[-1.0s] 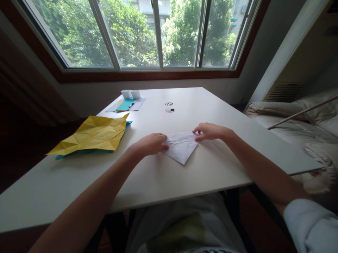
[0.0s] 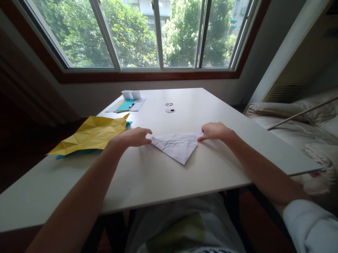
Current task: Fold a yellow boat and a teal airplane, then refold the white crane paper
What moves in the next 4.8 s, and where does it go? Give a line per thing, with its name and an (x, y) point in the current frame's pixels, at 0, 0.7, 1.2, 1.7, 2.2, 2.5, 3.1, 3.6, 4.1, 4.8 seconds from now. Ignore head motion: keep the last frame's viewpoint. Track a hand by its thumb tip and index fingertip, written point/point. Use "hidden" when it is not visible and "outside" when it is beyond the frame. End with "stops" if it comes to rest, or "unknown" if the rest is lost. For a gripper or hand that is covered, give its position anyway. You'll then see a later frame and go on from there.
white creased origami paper: (179, 146) (177, 143) (174, 129) (181, 116) (188, 142) (187, 142) (187, 143) (184, 147) (182, 146) (181, 147)
left hand: (152, 142)/(152, 135) (151, 137)/(156, 132) (151, 123)/(150, 126) (152, 120)/(151, 124) (158, 132)/(159, 134) (159, 131)/(160, 128) (158, 131)/(159, 127) (155, 132)/(158, 130) (169, 139)/(171, 136) (174, 141)/(171, 132)
right hand: (198, 140)/(204, 136) (197, 138)/(196, 128) (191, 140)/(185, 127) (193, 116)/(193, 116) (192, 123)/(190, 123) (192, 126)/(188, 122) (192, 126)/(189, 123) (191, 130)/(188, 128) (190, 130)/(188, 129) (176, 149)/(178, 139)

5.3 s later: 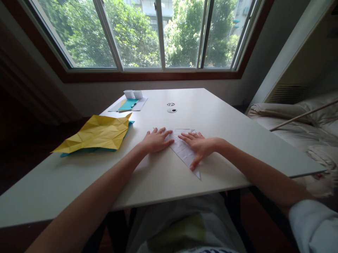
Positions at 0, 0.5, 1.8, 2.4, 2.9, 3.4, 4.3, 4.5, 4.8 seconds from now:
white creased origami paper: (183, 147) (183, 144) (176, 138) (174, 138) (170, 132) (170, 131) (172, 133) (172, 133) (174, 136)
left hand: (175, 140)/(172, 131) (167, 138)/(164, 131) (186, 141)/(180, 127) (179, 133)/(176, 125) (156, 123)/(156, 119) unknown
right hand: (192, 171)/(178, 136) (189, 142)/(187, 125) (188, 122)/(189, 119) (190, 122)/(188, 116) (195, 123)/(193, 123) (198, 127)/(196, 126) (196, 131)/(193, 131) stops

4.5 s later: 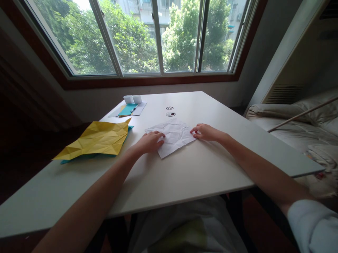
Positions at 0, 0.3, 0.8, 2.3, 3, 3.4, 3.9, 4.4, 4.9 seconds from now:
white creased origami paper: (171, 137) (173, 141) (175, 141) (177, 139) (176, 134) (176, 133) (176, 141) (177, 143) (178, 148)
left hand: (164, 141)/(166, 138) (161, 138)/(162, 136) (157, 140)/(153, 134) (149, 137)/(150, 136) (147, 137)/(148, 136) (146, 136)/(147, 136) (148, 136)/(148, 137) (151, 136)/(148, 138) (177, 145)/(175, 137)
right hand: (194, 136)/(191, 134) (194, 136)/(192, 134) (196, 138)/(196, 131) (201, 131)/(199, 131) (202, 131)/(201, 131) (202, 131)/(201, 131) (203, 132)/(201, 132) (202, 133)/(201, 134) (190, 138)/(187, 136)

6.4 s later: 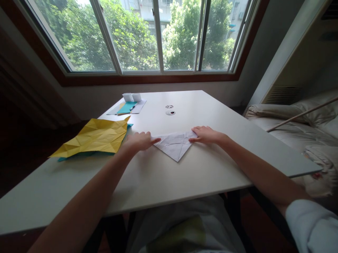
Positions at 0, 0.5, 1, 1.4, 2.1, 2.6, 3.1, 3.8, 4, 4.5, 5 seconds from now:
white creased origami paper: (174, 144) (176, 144) (172, 137) (173, 136) (180, 117) (192, 134) (188, 139) (189, 139) (189, 139) (186, 141) (182, 145)
left hand: (162, 140)/(150, 138) (159, 138)/(156, 137) (154, 132)/(154, 130) (153, 130)/(154, 126) (153, 119)/(153, 114) (159, 123)/(158, 121) (158, 126)/(158, 121) (158, 126)/(157, 123) (157, 125)/(156, 123) (155, 125)/(155, 124) (176, 143)/(175, 136)
right hand: (189, 141)/(191, 131) (191, 137)/(189, 126) (186, 139)/(177, 127) (181, 149)/(173, 129) (196, 113)/(193, 107) (194, 115)/(192, 112) (193, 121)/(191, 118) (194, 123)/(192, 121) (194, 123)/(192, 120) (192, 125)/(190, 122) (190, 130)/(188, 129)

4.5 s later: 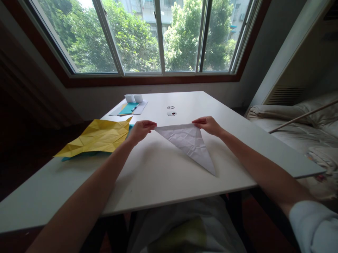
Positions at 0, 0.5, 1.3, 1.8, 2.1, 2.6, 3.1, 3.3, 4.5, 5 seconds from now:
white creased origami paper: (187, 142) (183, 146) (179, 147) (179, 146) (178, 140) (175, 134) (172, 127) (173, 127) (177, 145) (175, 144)
left hand: (157, 126)/(157, 125) (177, 144)/(176, 137) (172, 143)/(166, 131) (162, 137)/(153, 129) (160, 137)/(155, 133) (164, 139)/(158, 134) (161, 133)/(158, 129) (161, 130)/(158, 130) (172, 145)/(176, 140) (160, 140)/(160, 134)
right hand: (194, 126)/(192, 123) (191, 131)/(189, 130) (183, 164)/(173, 144) (191, 170)/(173, 143) (192, 155)/(183, 133) (190, 137)/(190, 132) (192, 129)/(193, 128) (192, 128)/(192, 125) (191, 143)/(188, 136) (193, 147)/(188, 134)

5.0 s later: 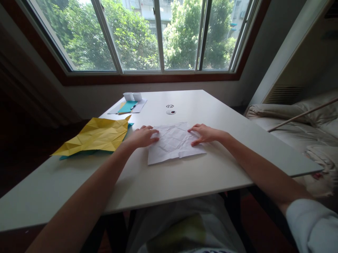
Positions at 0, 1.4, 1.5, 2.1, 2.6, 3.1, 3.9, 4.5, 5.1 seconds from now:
white creased origami paper: (174, 142) (171, 130) (171, 128) (173, 127) (175, 129) (175, 127) (175, 132) (176, 136) (183, 152)
left hand: (159, 138)/(159, 132) (161, 128)/(160, 123) (160, 127)/(159, 121) (160, 125)/(159, 121) (164, 128)/(164, 123) (163, 127)/(163, 122) (163, 126)/(162, 123) (162, 127)/(162, 125) (166, 135)/(170, 129)
right hand: (192, 145)/(188, 132) (190, 132)/(188, 120) (190, 128)/(189, 118) (191, 125)/(188, 120) (189, 126)/(187, 122) (189, 125)/(187, 120) (191, 123)/(189, 120) (203, 111)/(195, 115) (193, 131)/(185, 126)

